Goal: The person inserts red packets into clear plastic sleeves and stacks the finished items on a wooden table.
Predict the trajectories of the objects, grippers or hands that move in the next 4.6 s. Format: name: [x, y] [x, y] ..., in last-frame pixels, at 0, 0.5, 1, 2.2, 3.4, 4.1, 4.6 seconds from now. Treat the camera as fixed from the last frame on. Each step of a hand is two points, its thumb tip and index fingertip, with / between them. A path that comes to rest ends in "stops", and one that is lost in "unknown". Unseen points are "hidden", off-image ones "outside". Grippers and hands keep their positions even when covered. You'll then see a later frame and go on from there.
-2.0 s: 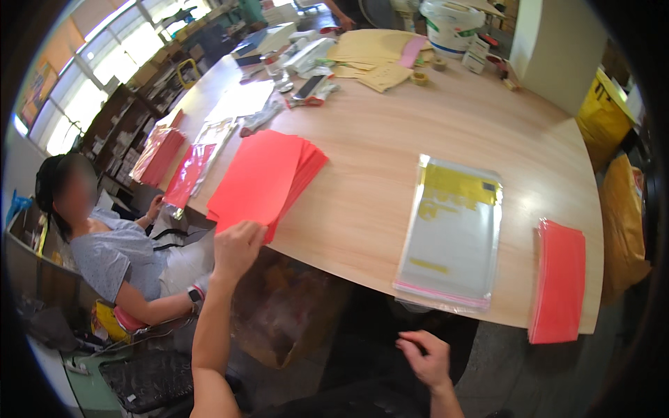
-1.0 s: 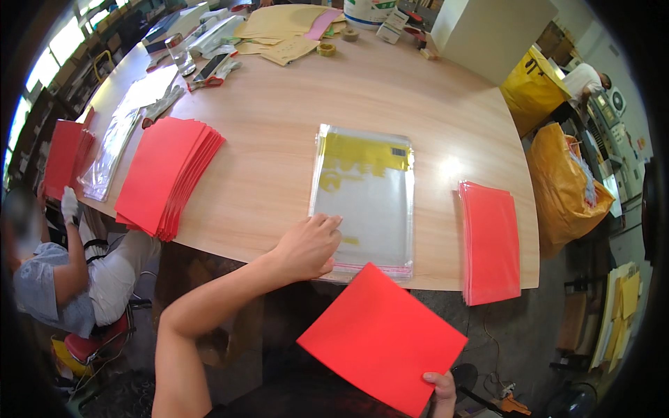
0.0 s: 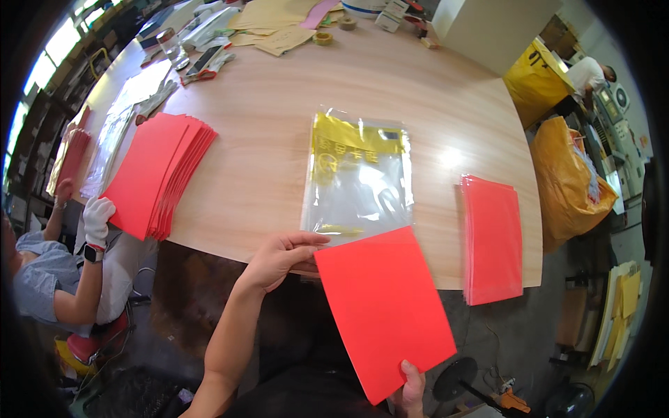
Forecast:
red paper packet: [385, 310] [388, 307] [369, 292] [364, 238] [361, 241] [376, 251] [496, 238]
clear plastic sleeve: [358, 188] [361, 191] [362, 235] [363, 239] [361, 241] [376, 251] [496, 238]
left hand: [315, 246]/[325, 241] [338, 274]/[344, 252] [389, 327]/[394, 316] [396, 335]/[391, 328] [297, 295]/[292, 294] [257, 275]/[287, 282] [459, 307]/[449, 306]
right hand: [405, 363]/[403, 343] [402, 359]/[404, 340] [389, 349]/[378, 340] [406, 300]/[389, 316] [396, 313]/[402, 313] [397, 308]/[393, 301] [521, 280]/[528, 265]

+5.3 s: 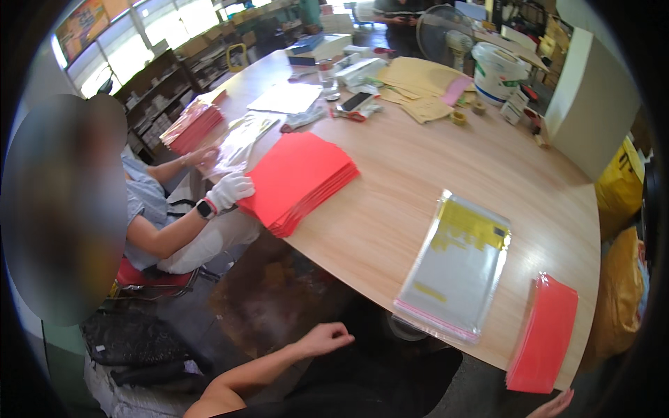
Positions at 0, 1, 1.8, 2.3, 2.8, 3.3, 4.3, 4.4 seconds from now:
red paper packet: hidden [289, 170] [407, 327] [410, 392] [428, 371] [435, 370] [447, 363] [450, 351]
clear plastic sleeve: [455, 265] [455, 265] [455, 265] [463, 267] [462, 265] [462, 265] [460, 297] [459, 310]
left hand: [350, 338]/[343, 338] [286, 213]/[279, 212] [412, 331]/[416, 317] [429, 300]/[430, 293] [425, 283]/[418, 269] [419, 293]/[424, 288] [451, 377]/[457, 370] [442, 384]/[449, 378]
right hand: [562, 384]/[568, 382] [365, 366]/[364, 359] [421, 381]/[426, 362] outside/[444, 415] outside/[426, 408] outside/[435, 402] [435, 411]/[443, 396] [435, 401]/[441, 389]

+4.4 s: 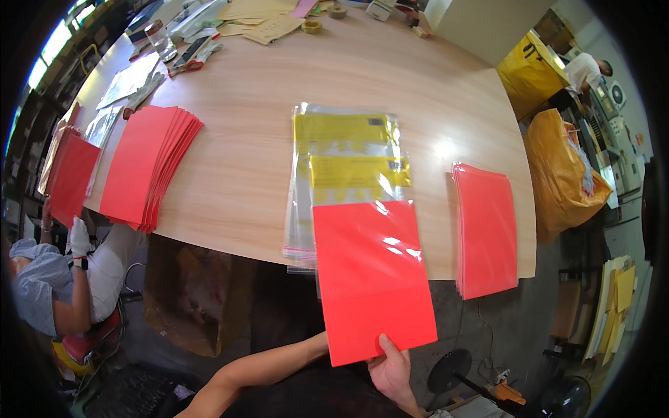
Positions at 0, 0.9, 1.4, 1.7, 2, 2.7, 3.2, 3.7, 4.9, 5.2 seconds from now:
red paper packet: [374, 280] [342, 223] [334, 216] [337, 216] [337, 218] [339, 226] [339, 229] [340, 230] [480, 228] [488, 232]
clear plastic sleeve: [367, 230] [342, 225] [334, 219] [336, 219] [336, 220] [341, 228] [339, 229] [340, 230] [480, 228] [488, 232]
left hand: [386, 315]/[391, 305] [288, 295]/[294, 285] [276, 278]/[267, 274] [367, 307]/[365, 301] [373, 314]/[368, 311] [220, 294]/[224, 296] [285, 295]/[275, 290] [341, 293]/[348, 296] [395, 321]/[384, 318] [162, 242]/[155, 239]
right hand: [385, 340]/[385, 324] [390, 311]/[384, 312] [384, 296]/[362, 308] [398, 293]/[360, 303] [400, 295]/[367, 306] [401, 294]/[393, 297] [374, 307]/[377, 305] [366, 295]/[364, 288] [506, 268]/[511, 255] [524, 268]/[525, 260]

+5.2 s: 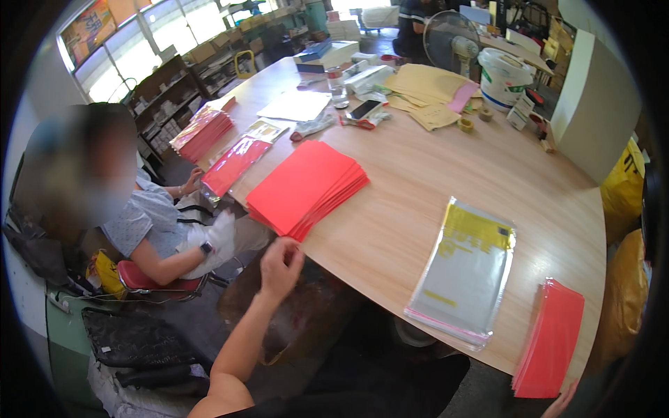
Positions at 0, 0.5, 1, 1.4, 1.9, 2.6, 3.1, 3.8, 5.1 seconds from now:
red paper packet: [299, 185] [303, 184] [316, 198] [374, 307] [441, 395] [452, 365] [462, 362] [446, 376] [456, 303]
clear plastic sleeve: [463, 272] [463, 272] [463, 272] [463, 272] [470, 272] [468, 262] [466, 263] [463, 277] [454, 304]
left hand: [305, 256]/[299, 251] [290, 236]/[284, 221] [321, 252]/[318, 251] [419, 326]/[405, 319] [433, 307]/[434, 300] [433, 281]/[437, 266] [431, 295]/[439, 289] [465, 348]/[469, 338] [447, 379]/[451, 377]
right hand: [568, 384]/[572, 377] [552, 393]/[559, 386] [415, 361]/[424, 345] [370, 351]/[374, 338] outside/[464, 417] [452, 417]/[450, 402] [453, 414]/[463, 398] outside/[433, 415] [471, 385]/[443, 381]

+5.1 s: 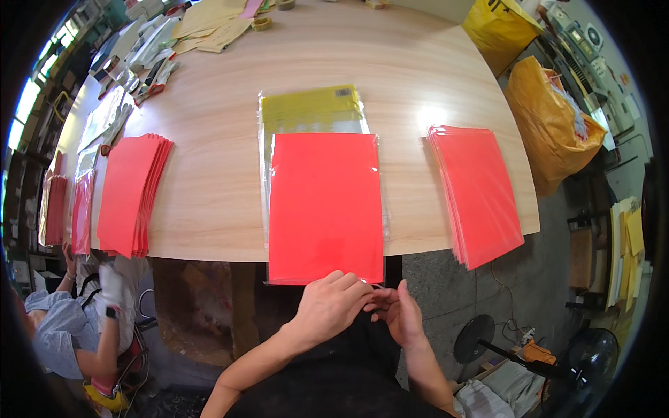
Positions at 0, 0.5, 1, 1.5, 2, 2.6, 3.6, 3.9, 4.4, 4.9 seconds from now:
red paper packet: [326, 208] [324, 209] [332, 212] [339, 210] [336, 213] [335, 214] [336, 219] [332, 221] stops
left hand: [367, 298]/[369, 295] [381, 300]/[374, 294] [255, 313]/[256, 312] [258, 294]/[245, 285] [278, 284]/[272, 287] [370, 298]/[368, 281] [286, 296]/[276, 295] [286, 292]/[277, 294] [338, 285]/[345, 275] [259, 283]/[278, 282]
right hand: [407, 281]/[374, 292] [412, 283]/[375, 294] [391, 269]/[380, 285] [402, 282]/[410, 267] [381, 286]/[391, 283] [382, 278]/[387, 265] [391, 295]/[396, 294] [397, 288]/[402, 288] [371, 282]/[370, 281] [385, 273]/[370, 285]

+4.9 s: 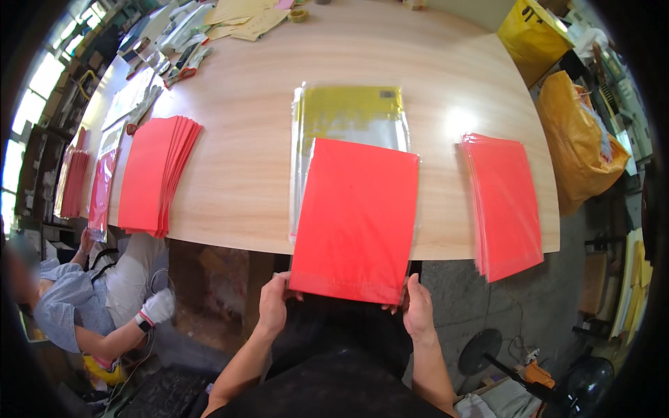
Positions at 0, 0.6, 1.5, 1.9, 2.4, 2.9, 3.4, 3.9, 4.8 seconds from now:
red paper packet: [356, 220] [518, 206] [505, 206] stops
clear plastic sleeve: [356, 220] [518, 206] [505, 206] stops
red paper packet: [147, 175] [147, 175] [147, 175] [148, 176] [228, 225] [372, 284] [377, 298] [384, 291] [398, 266]
left hand: [280, 274]/[299, 275] [484, 288]/[472, 286] [160, 236]/[142, 226] [160, 229]/[152, 221] [268, 225]/[257, 232] [302, 219]/[298, 202] [328, 201]/[331, 192] [339, 196]/[338, 189] [327, 205]/[330, 207]
right hand: [407, 276]/[391, 287] [553, 260]/[555, 248] [548, 257]/[549, 251] [507, 276]/[504, 270] [273, 312]/[297, 253] [426, 326]/[421, 301] [430, 342]/[425, 316] [441, 335]/[435, 314] [429, 324]/[423, 301]

